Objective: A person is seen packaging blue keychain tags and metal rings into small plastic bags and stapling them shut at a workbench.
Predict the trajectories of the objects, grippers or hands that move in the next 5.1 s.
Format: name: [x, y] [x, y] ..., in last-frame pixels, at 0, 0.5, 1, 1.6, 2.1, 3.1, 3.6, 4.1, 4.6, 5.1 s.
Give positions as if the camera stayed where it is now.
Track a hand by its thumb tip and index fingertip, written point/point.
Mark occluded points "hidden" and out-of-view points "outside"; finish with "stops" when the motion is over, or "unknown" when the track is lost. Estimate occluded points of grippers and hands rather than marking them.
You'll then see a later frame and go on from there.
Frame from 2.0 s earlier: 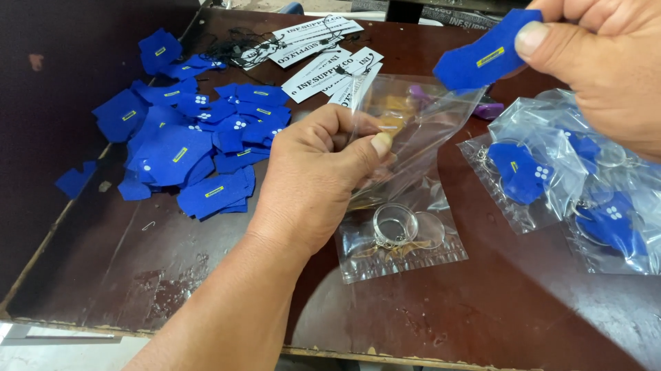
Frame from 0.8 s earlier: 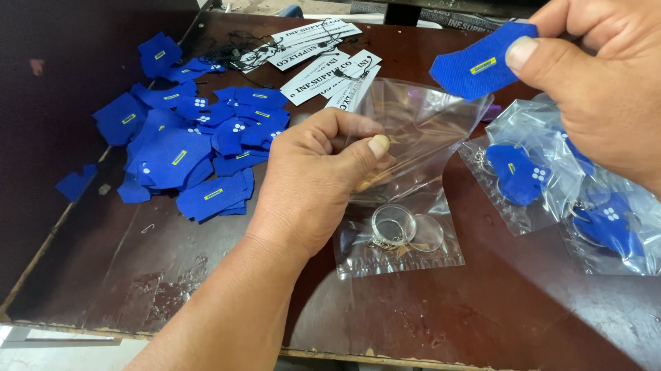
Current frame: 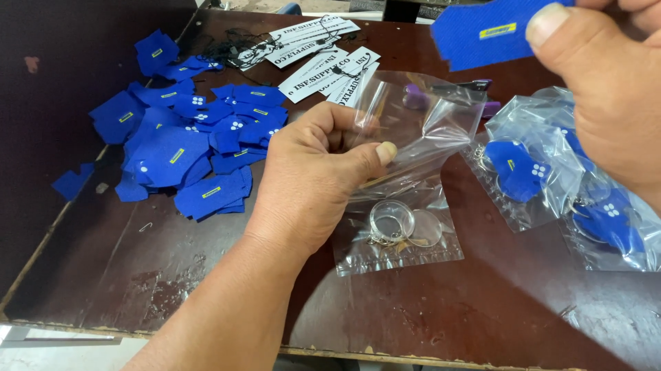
clear plastic bag with key ring: [405, 177] [407, 178] [407, 178] [407, 179] [406, 179] [400, 159] [394, 144] [428, 49] [420, 143] [399, 121]
blue tag with yellow label: [496, 31] [492, 50] [489, 62] [483, 70] [485, 71] [462, 69] [436, 101] [438, 53] [405, 186] [392, 182]
left hand: [390, 150]/[374, 133] [390, 149]/[379, 136] [390, 148]/[378, 137] [390, 147]/[378, 136] [396, 155]/[384, 147] [380, 117]/[379, 113] [367, 96]/[365, 91] [381, 121]/[329, 60] [377, 107]/[374, 127] [337, 87]/[350, 100]
right hand: [546, 17]/[567, 20] [535, 39]/[553, 28] [531, 49]/[543, 43] [517, 54]/[513, 49] [515, 43]/[510, 34] [487, 41]/[452, 48] [470, 35]/[466, 38] outside [485, 13]/[462, 22] [412, 113]/[411, 105]

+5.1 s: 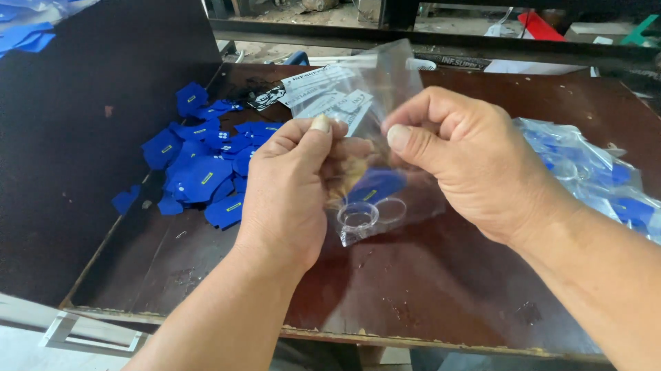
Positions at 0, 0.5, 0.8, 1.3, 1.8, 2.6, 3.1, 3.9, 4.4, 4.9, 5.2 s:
clear plastic bag with key ring: [377, 144] [403, 206] [408, 245] [397, 241] [398, 230] [399, 243] [397, 242] [375, 191] [377, 179] [375, 187] [385, 190]
blue tag with yellow label: [374, 189] [397, 222] [400, 256] [393, 253] [394, 252] [393, 251] [388, 251] [368, 205] [367, 196] [366, 204] [372, 206]
blue tag with white dots: hidden hidden hidden hidden hidden [256, 100] [275, 95] [352, 82] [439, 77] [343, 65] [461, 172]
left hand: [331, 121]/[341, 130] [364, 197]/[368, 201] [368, 228]/[375, 207] [358, 221]/[373, 195] [359, 221]/[373, 199] [365, 197]/[365, 208] [358, 192]/[364, 203] [341, 151]/[349, 162] [344, 139]/[348, 149] [342, 152]/[349, 164] [351, 151]/[355, 163]
right hand: [386, 138]/[385, 133] [334, 115]/[325, 113] [263, 146]/[257, 137] [259, 160]/[245, 146] [238, 136]/[231, 133] [251, 90]/[242, 82] [283, 88]/[269, 86] [351, 71]/[346, 71] [444, 68]/[438, 80] [345, 69]/[340, 58] [465, 167]/[477, 159]

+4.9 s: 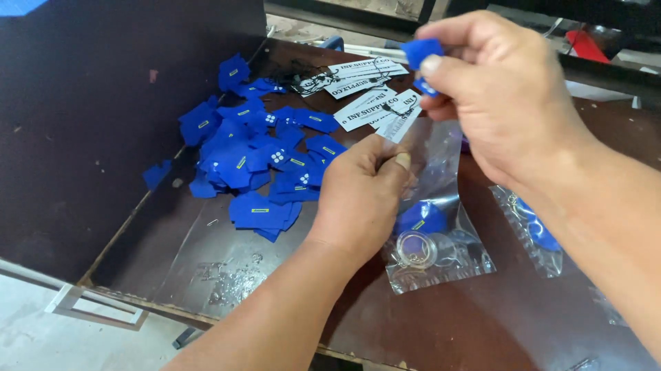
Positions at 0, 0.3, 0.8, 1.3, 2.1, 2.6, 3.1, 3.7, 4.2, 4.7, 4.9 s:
clear plastic bag with key ring: [434, 204] [444, 209] [487, 161] [458, 203] [456, 225] [459, 229] stops
blue tag with yellow label: [420, 221] [427, 224] [465, 202] [444, 219] [444, 243] stops
blue tag with white dots: [424, 62] [529, 201] [518, 202] [554, 185] [531, 111] [511, 129] [509, 150] [495, 159] [473, 154] [499, 126] [499, 129]
left hand: [402, 159]/[408, 174] [412, 159]/[415, 174] [457, 109]/[464, 125] [436, 158]/[444, 176] [428, 164]/[433, 172] [450, 182]/[438, 176] [458, 192]/[442, 178] [456, 190]/[445, 182] [442, 171]/[453, 178] [433, 168]/[441, 178] [433, 166]/[440, 177]
right hand: [425, 67]/[422, 54] [534, 196]/[551, 190] [519, 216]/[534, 171] [565, 192]/[560, 189] [547, 117]/[557, 107] [533, 121]/[532, 114] [525, 130]/[517, 129] [510, 142]/[499, 147] [492, 142]/[491, 166] [513, 104]/[509, 116] [514, 112]/[510, 123]

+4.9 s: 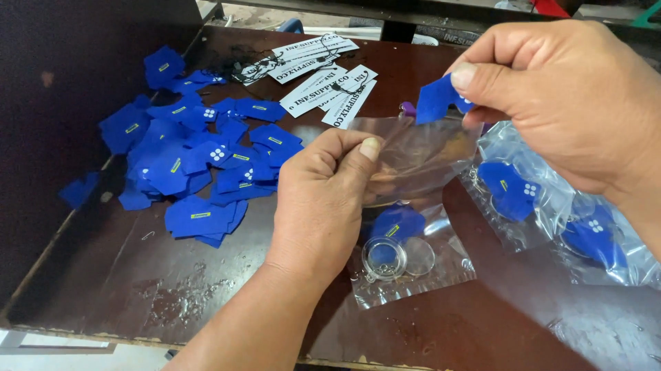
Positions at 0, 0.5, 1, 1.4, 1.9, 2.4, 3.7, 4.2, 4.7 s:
clear plastic bag with key ring: [413, 211] [410, 211] [413, 210] [412, 212] [409, 213] [411, 211] [451, 119] [417, 161] [419, 168]
blue tag with yellow label: [397, 226] [393, 225] [393, 225] [394, 225] [393, 225] [393, 225] [441, 186] [409, 209] [419, 213]
blue tag with white dots: [441, 97] [452, 104] [450, 117] [427, 138] [406, 136] [438, 155] [414, 182] [378, 192] [386, 193]
left hand: [375, 144]/[385, 156] [385, 155]/[381, 152] [389, 155]/[384, 152] [389, 154]/[386, 155] [386, 153]/[388, 153] [381, 150]/[387, 148] [415, 145]/[371, 94] [375, 149]/[391, 163] [374, 152]/[382, 174]
right hand: [453, 76]/[451, 89] [473, 86]/[468, 107] [473, 85]/[468, 110] [441, 113]/[449, 128] [416, 129]/[431, 160] [440, 129]/[426, 159] [490, 30]/[464, 7] [457, 151]/[442, 143] [441, 170]/[435, 169]

